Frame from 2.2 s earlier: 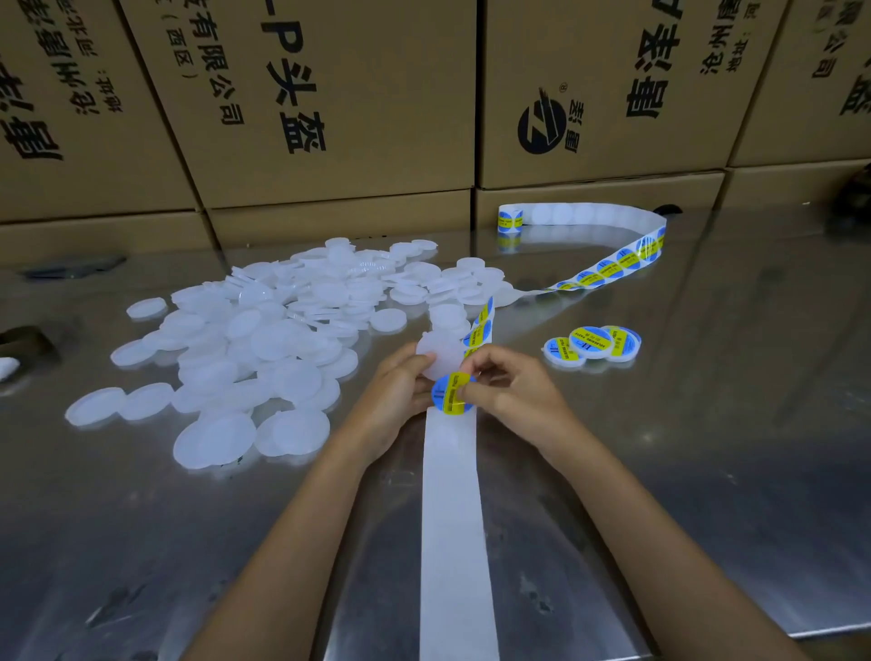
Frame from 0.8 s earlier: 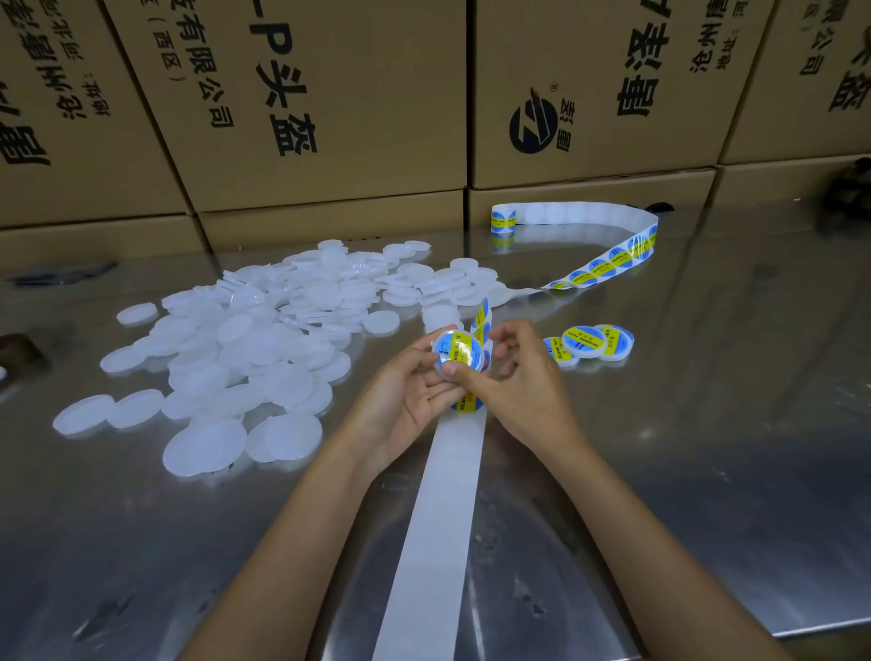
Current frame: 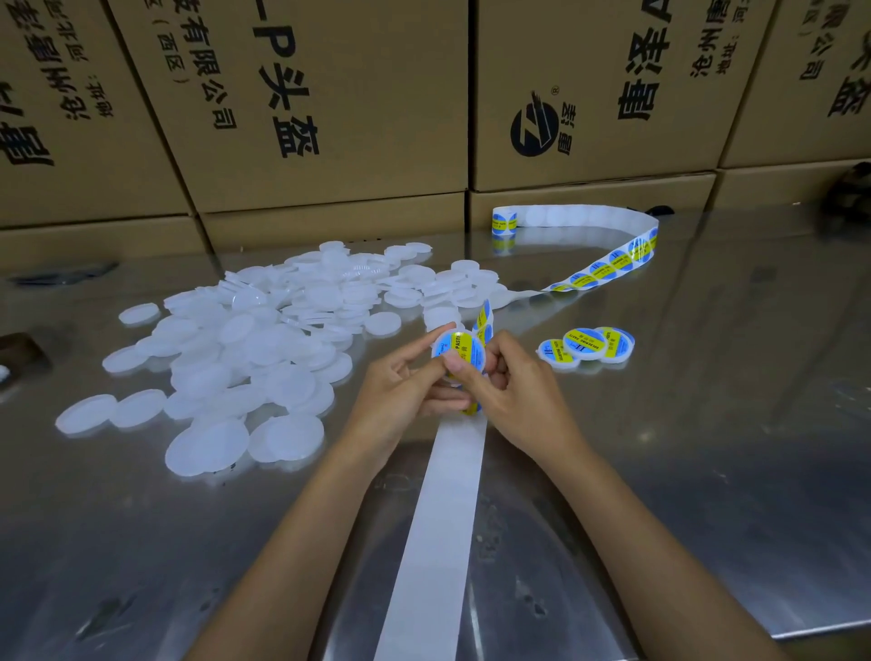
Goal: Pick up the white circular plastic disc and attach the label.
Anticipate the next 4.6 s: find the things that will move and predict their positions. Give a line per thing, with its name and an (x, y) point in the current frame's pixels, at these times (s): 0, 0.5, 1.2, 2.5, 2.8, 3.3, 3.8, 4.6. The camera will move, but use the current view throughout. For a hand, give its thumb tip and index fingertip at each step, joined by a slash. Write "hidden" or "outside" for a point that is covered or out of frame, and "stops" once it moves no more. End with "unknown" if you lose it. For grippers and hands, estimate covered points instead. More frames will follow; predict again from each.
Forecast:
white plastic disc: (459, 353) (468, 373) (449, 375) (623, 369) stops
white plastic disc: (382, 323) (382, 323) (382, 323) (390, 321) (408, 337) (412, 357) (440, 351) (429, 343)
long strip of round labels: (468, 408) (468, 408) (468, 408) (468, 408) (468, 408) (467, 399) (468, 404) (472, 389)
round blue and yellow label: (459, 352) (468, 372) (449, 373) (623, 367) stops
round blue and yellow label: hidden hidden hidden (468, 399) (468, 399) (460, 407) (464, 409) (479, 350)
left hand: (457, 355)/(460, 324) (450, 339)/(479, 345) (441, 338)/(458, 363) (383, 326)/(378, 305) (408, 340)/(398, 336) (419, 358)/(408, 337) (439, 345)/(447, 344) (410, 332)/(442, 331)
right hand: (450, 360)/(492, 377) (451, 369)/(488, 389) (441, 364)/(484, 407) (504, 348)/(497, 355) (499, 343)/(496, 346) (471, 397)/(466, 374) (473, 404)/(468, 391) (473, 354)/(487, 339)

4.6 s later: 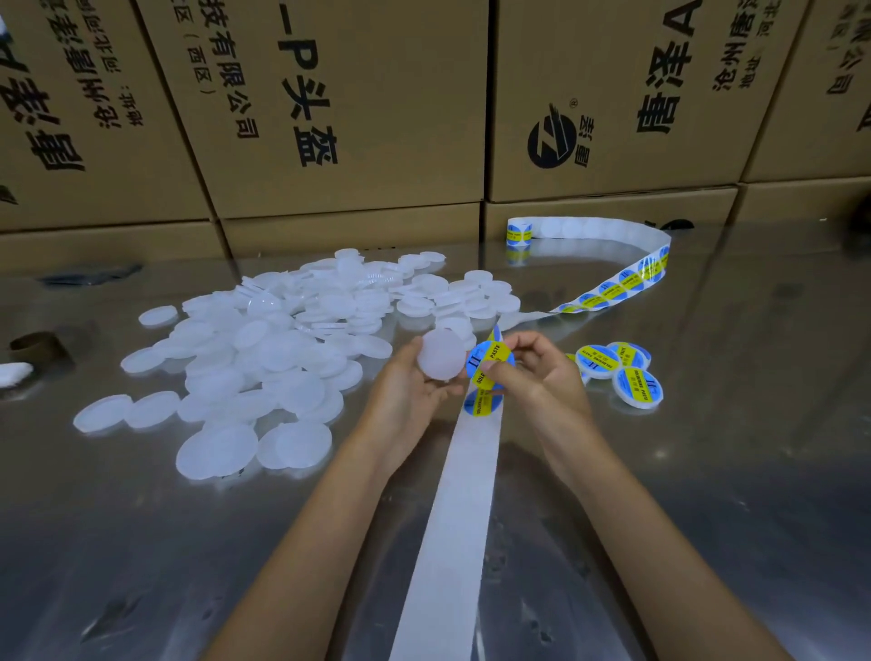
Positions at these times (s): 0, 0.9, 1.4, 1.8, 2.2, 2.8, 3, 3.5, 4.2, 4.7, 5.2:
white plastic disc: (440, 354) (476, 364) (486, 370) (478, 372) (480, 371) (476, 381) (474, 379) (480, 379) (464, 382) (609, 343) (638, 371)
round blue and yellow label: (490, 363) (477, 362) (485, 370) (478, 372) (479, 371) (476, 381) (474, 378) (480, 379) (464, 381) (609, 342) (638, 369)
left hand: (421, 342)/(453, 342) (459, 354)/(495, 359) (468, 358)/(500, 355) (470, 374)/(473, 347) (469, 365)/(467, 348) (481, 370)/(472, 354) (470, 361)/(464, 355) (465, 369)/(476, 350) (458, 370)/(459, 357) (435, 357)/(444, 350) (421, 373)/(436, 363)
right hand: (484, 367)/(499, 352) (463, 369)/(514, 340) (508, 348)/(528, 387) (495, 350)/(521, 387) (463, 383)/(518, 393) (499, 352)/(506, 399) (474, 362)/(503, 400) (479, 366)/(519, 412) (476, 369)/(493, 408) (610, 356)/(586, 363) (573, 366)/(563, 361)

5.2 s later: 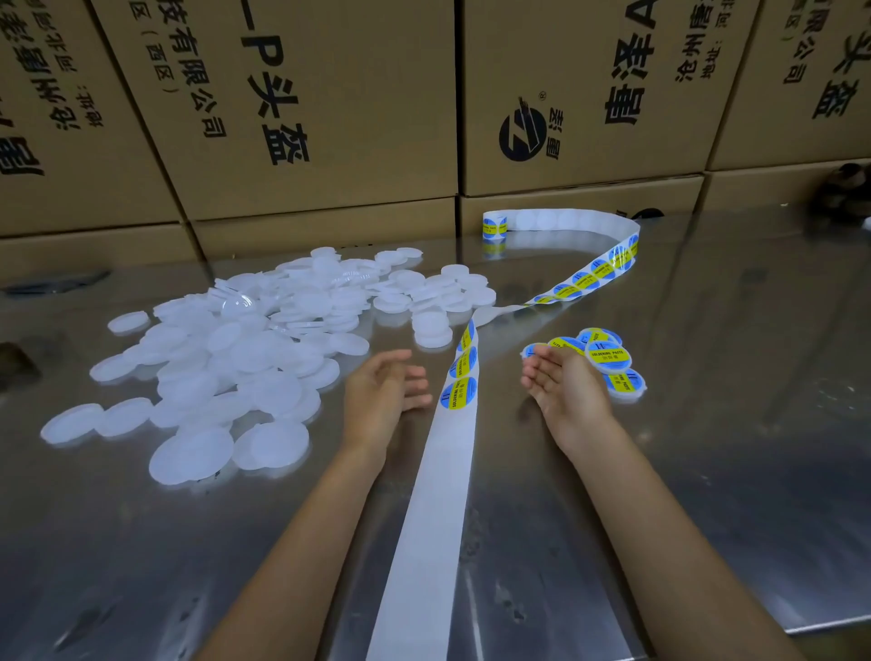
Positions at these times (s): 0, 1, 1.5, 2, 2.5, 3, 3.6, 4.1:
white plastic disc: (430, 322) (399, 319) (403, 352) (418, 352) (425, 363) (441, 368) (452, 368) (453, 360)
long strip of round labels: (457, 401) (457, 401) (452, 407) (446, 413) (440, 407) stops
round blue and yellow label: (457, 394) (457, 394) (454, 406) (450, 409) (471, 371) (461, 362) (458, 365) (456, 357)
left hand: (396, 368)/(411, 358) (376, 312)/(391, 320) (386, 352)/(399, 354) (411, 357)/(415, 352) (421, 365)/(424, 360) (431, 371)/(447, 341) (437, 367)/(451, 338) (438, 358)/(455, 331)
right hand: (545, 355)/(535, 350) (496, 345)/(490, 347) (449, 400)/(452, 379) (447, 410)/(449, 394) (468, 369)/(477, 361) (455, 363)/(468, 343) (446, 370)/(460, 348) (441, 360)/(481, 379)

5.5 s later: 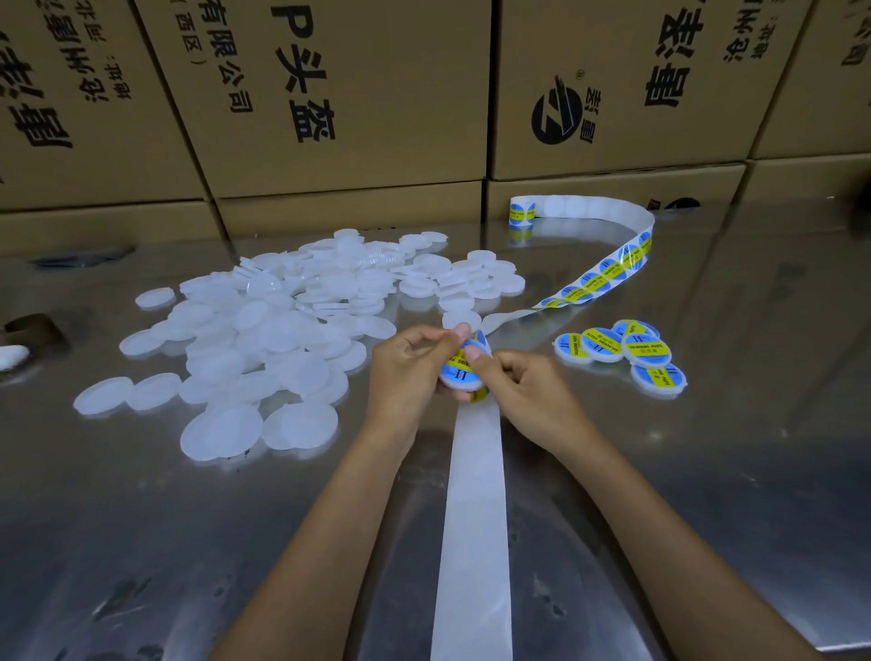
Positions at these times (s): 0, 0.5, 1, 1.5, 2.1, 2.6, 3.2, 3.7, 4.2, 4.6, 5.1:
white plastic disc: (464, 365) (627, 338) (634, 354) stops
white plastic disc: (377, 327) (377, 327) (378, 327) (385, 317) (435, 333) (451, 345) (447, 346) (444, 352) (444, 349) (462, 346) (482, 349)
long strip of round labels: (476, 405) (476, 405) (476, 405) (476, 405) (473, 388) (466, 401) (467, 402) (468, 404) (468, 381) (483, 398) (483, 398)
round blue and yellow label: (464, 365) (627, 337) (634, 352) stops
round blue and yellow label: hidden (477, 384) (477, 384) (477, 384) (471, 387) (459, 420) (460, 419) (465, 407) (492, 352) stops
left hand: (464, 327)/(465, 340) (419, 333)/(441, 326) (379, 334)/(370, 313) (390, 322)/(365, 303) (430, 327)/(427, 325) (446, 336)/(452, 339) (441, 336)/(447, 342) (438, 343)/(442, 349) (430, 346)/(449, 334) (442, 340)/(468, 313) (458, 344)/(486, 315)
right hand: (468, 348)/(487, 392) (601, 343)/(584, 341) (554, 341)/(540, 341) (542, 344)/(528, 345) (475, 389)/(472, 349) (457, 406)/(468, 391) (459, 405)/(466, 394) (468, 393)/(464, 385) (489, 345)/(498, 339) (480, 353)/(491, 335) (476, 354)/(494, 335)

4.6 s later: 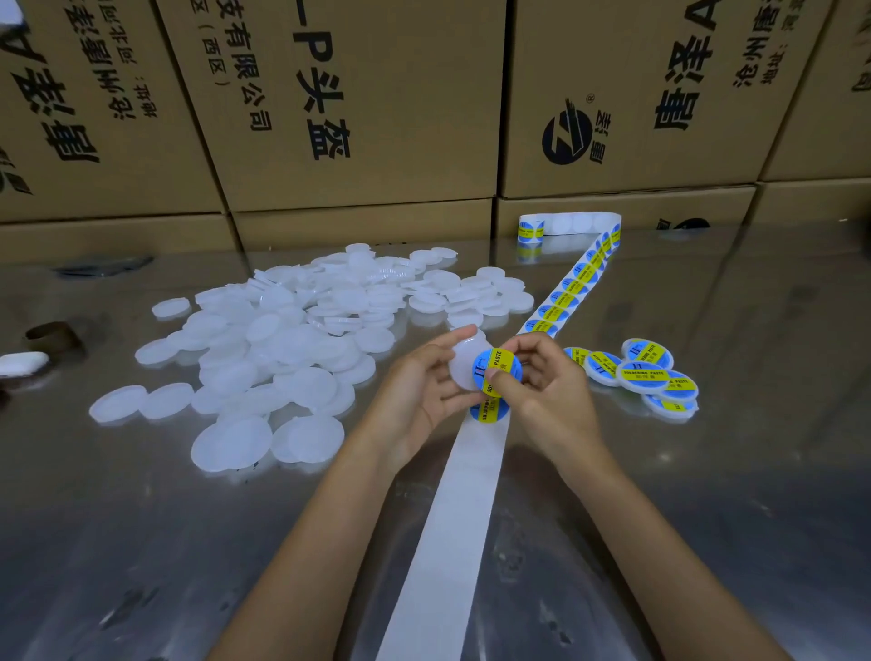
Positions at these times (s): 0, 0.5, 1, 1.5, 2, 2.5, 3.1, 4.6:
white plastic disc: (471, 364) (491, 368) (490, 361) (501, 379) (485, 376) (492, 372) (487, 381) (617, 366)
white plastic disc: (468, 337) (468, 337) (468, 337) (468, 337) (468, 337) (468, 337) (468, 337) (446, 333)
round blue and yellow label: (497, 372) (498, 370) (491, 360) (501, 379) (485, 376) (492, 371) (487, 379) (618, 365)
left hand: (451, 357)/(477, 332) (467, 362)/(495, 334) (467, 357)/(493, 330) (495, 378)/(505, 350) (477, 346)/(469, 351) (498, 373)/(471, 355) (486, 363)/(489, 346) (428, 321)/(438, 326)
right hand: (489, 371)/(501, 355) (485, 373)/(503, 354) (473, 370)/(519, 363) (525, 348)/(529, 384) (491, 364)/(515, 406) (512, 347)/(510, 393) (499, 361)/(512, 409) (520, 358)/(522, 357)

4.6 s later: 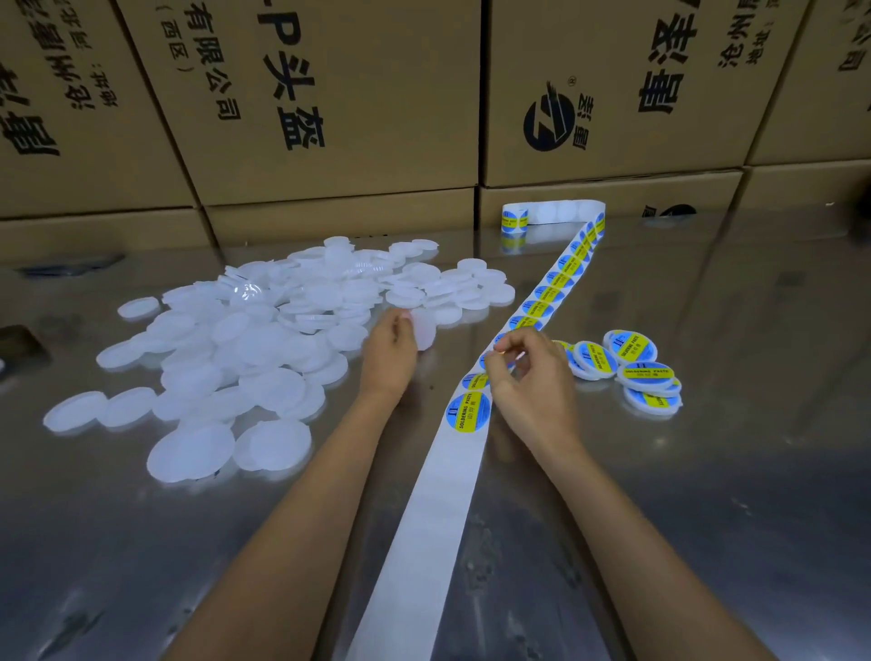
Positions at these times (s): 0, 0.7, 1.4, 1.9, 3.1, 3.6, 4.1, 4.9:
white plastic disc: (421, 328) (413, 361) (438, 372) (455, 367) (474, 376) (453, 382) (463, 377) (588, 348)
long strip of round labels: (468, 412) (451, 425) (457, 412) (483, 468) stops
round blue and yellow label: (468, 412) (453, 421) (483, 394) (474, 368) (475, 376) (453, 381) (463, 375) (589, 347)
left hand: (400, 316)/(411, 321) (409, 357)/(415, 358) (431, 367)/(442, 364) (437, 364)/(459, 335) (456, 370)/(481, 350) (449, 347)/(435, 362) (472, 385)/(459, 349) (434, 362)/(443, 344)
right hand: (493, 354)/(495, 352) (457, 413)/(458, 398) (482, 383)/(486, 385) (467, 372)/(481, 353) (493, 350)/(504, 384) (444, 380)/(501, 404) (496, 343)/(504, 394) (588, 349)/(569, 362)

